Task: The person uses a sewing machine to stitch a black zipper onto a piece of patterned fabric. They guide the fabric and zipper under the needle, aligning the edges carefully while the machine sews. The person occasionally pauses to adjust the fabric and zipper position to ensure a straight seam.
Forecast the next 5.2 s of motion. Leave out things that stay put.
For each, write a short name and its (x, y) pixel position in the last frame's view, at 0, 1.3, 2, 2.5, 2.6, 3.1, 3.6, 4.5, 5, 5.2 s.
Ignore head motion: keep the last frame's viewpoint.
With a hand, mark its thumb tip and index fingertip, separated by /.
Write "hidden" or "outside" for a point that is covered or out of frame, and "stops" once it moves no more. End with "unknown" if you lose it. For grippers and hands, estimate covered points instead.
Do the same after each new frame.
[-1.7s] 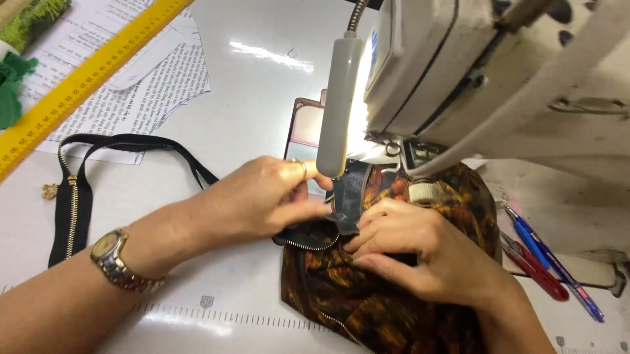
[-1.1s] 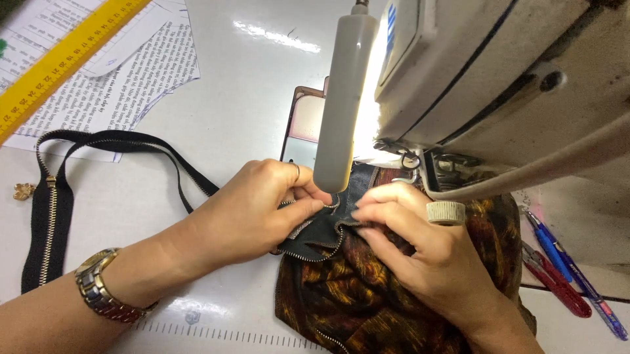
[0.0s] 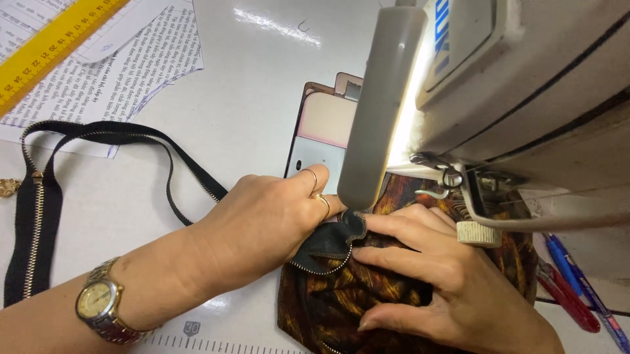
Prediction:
black zipper with gold teeth: (175, 149) (178, 152) (186, 144) (184, 144) (184, 141) (190, 152) (188, 149) stops
brown and orange patterned fabric: (404, 285) (398, 290) (399, 299) (396, 300) (395, 300) (395, 302) (392, 302) stops
left hand: (317, 222)/(315, 224) (338, 198)/(349, 198) (341, 184)/(340, 175) (347, 202)/(335, 191) (344, 209)/(332, 193) (335, 207)/(342, 200) (337, 205)/(336, 186) (340, 202)/(342, 186) (339, 198)/(349, 196) (323, 218)/(336, 206)
right hand: (362, 329)/(352, 259) (383, 239)/(363, 227) (372, 226)/(381, 239) (373, 223)/(375, 233) (367, 225)/(373, 239) (366, 215)/(356, 212) (370, 216)/(380, 242) (368, 216)/(383, 245) (372, 210)/(392, 246) (369, 211)/(392, 246)

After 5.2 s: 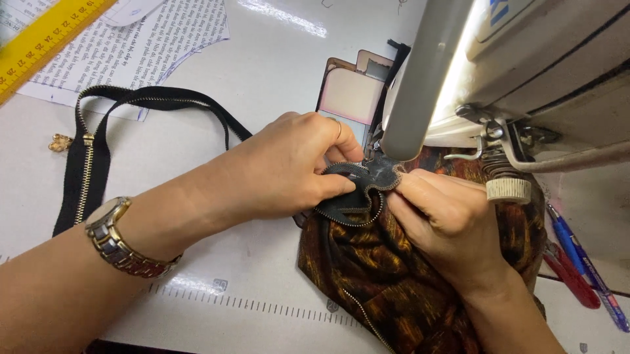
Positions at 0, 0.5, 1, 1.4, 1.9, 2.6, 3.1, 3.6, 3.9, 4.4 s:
black zipper with gold teeth: (220, 111) (219, 112) (220, 115) (221, 116) (221, 119) (231, 121) (232, 115) (232, 115) (230, 116) (224, 113)
left hand: (350, 185)/(360, 176) (362, 157)/(355, 180) (351, 176)/(366, 192) (370, 172)/(369, 180) (367, 181)/(372, 190) (400, 201)/(373, 197) (361, 185)/(355, 184) (362, 182)/(360, 186) (366, 184)/(369, 190) (361, 184)/(358, 187)
right hand: (394, 180)/(416, 213) (392, 184)/(413, 214) (392, 182)/(412, 210) (397, 187)/(418, 215) (397, 179)/(416, 210) (398, 195)/(424, 211) (395, 183)/(391, 190) (390, 189)/(391, 182) (394, 186)/(391, 191) (391, 192)/(392, 191)

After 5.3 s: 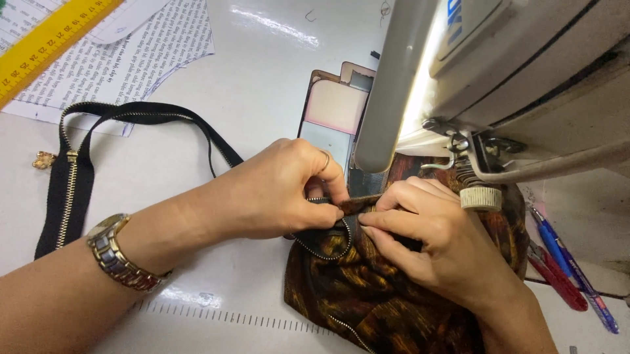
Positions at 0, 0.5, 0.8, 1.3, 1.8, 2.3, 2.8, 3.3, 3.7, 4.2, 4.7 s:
black zipper with gold teeth: (205, 128) (208, 139) (208, 138) (266, 207) (219, 162) (220, 148) (255, 198) (238, 177) (223, 116) (217, 208) (225, 243)
brown and orange patterned fabric: (399, 280) (396, 266) (392, 262) (387, 271) (401, 288) (417, 304) (413, 303) (407, 295) (389, 295) outside outside
left hand: (333, 215)/(339, 217) (322, 223)/(323, 240) (314, 224)/(315, 243) (302, 142)/(307, 138) (66, 154)/(30, 113) (104, 60)/(133, 41) (254, 246)/(278, 194) (255, 211)/(265, 168) (172, 57)/(139, 44) (185, 226)/(201, 225) (224, 187)/(249, 219)
right hand: (367, 229)/(361, 224) (372, 210)/(372, 210) (372, 212)/(359, 176) (368, 216)/(352, 207) (369, 222)/(368, 231) (372, 224)/(361, 224) (369, 227)/(355, 222) (370, 225)/(358, 220) (382, 226)/(354, 204) (251, 257)/(244, 178) (259, 242)/(246, 225)

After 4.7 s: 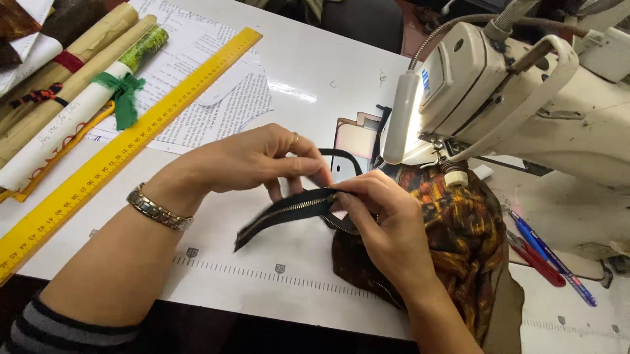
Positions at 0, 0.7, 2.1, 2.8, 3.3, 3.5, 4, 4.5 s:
black zipper with gold teeth: (320, 200) (324, 207) (333, 217) (336, 220) (341, 210) (351, 186) (340, 186) (358, 219)
brown and orange patterned fabric: (443, 251) (443, 251) (443, 251) (443, 251) (443, 251) (443, 251) (460, 252) (465, 238)
left hand: (324, 167)/(329, 190) (331, 205)/(325, 217) (321, 223)/(313, 237) (324, 215)/(328, 230) (270, 139)/(265, 150) (210, 84)/(209, 105) (304, 165)/(323, 162) (352, 215)/(344, 219)
right hand: (339, 197)/(331, 190) (344, 199)/(349, 202) (340, 228)/(330, 213) (327, 247)/(348, 254) (381, 265)/(368, 235) (436, 243)/(423, 232) (412, 235)/(404, 225) (407, 231)/(400, 229)

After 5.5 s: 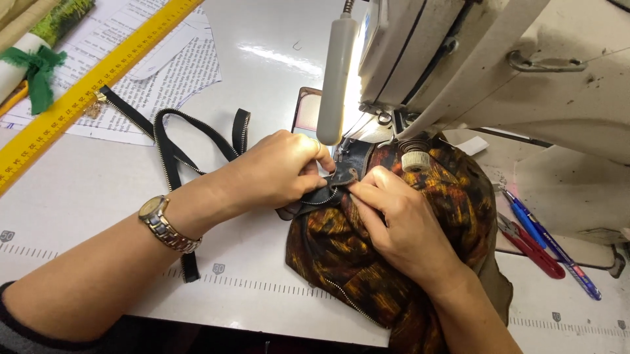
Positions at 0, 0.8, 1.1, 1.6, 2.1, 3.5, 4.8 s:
black zipper with gold teeth: (219, 143) (216, 140) (216, 140) (213, 139) (212, 145) (208, 152) (210, 150)
brown and orange patterned fabric: (394, 246) (386, 236) (384, 235) (379, 232) (378, 234) (358, 230) (363, 239)
left hand: (319, 178)/(329, 172) (326, 172)/(331, 181) (332, 178)/(330, 191) (317, 174)/(325, 189) (316, 179)/(332, 179) (325, 175)/(324, 180) (317, 185)/(329, 180)
right hand: (353, 196)/(353, 209) (348, 186)/(344, 189) (333, 198)/(343, 192) (341, 189)/(350, 203) (349, 189)/(352, 205) (336, 178)/(352, 200) (340, 196)/(350, 207)

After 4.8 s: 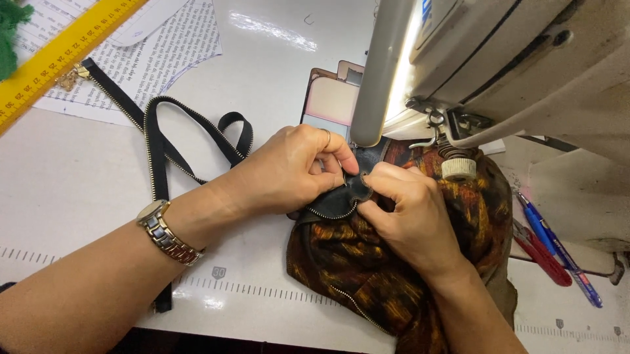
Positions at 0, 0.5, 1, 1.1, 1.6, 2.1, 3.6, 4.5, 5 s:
black zipper with gold teeth: (217, 136) (210, 139) (215, 141) (215, 142) (214, 119) stops
left hand: (337, 182)/(350, 177) (324, 185)/(325, 189) (339, 177)/(337, 181) (343, 176)/(337, 179) (341, 185)/(328, 181) (349, 176)/(339, 182) (345, 177)/(347, 176) (344, 186)/(338, 183) (337, 169)/(323, 170)
right hand: (360, 194)/(372, 208) (357, 188)/(347, 193) (360, 184)/(379, 213) (364, 188)/(386, 210) (367, 185)/(367, 191) (373, 189)/(378, 197) (369, 196)/(367, 191) (358, 185)/(360, 190) (357, 181)/(361, 193)

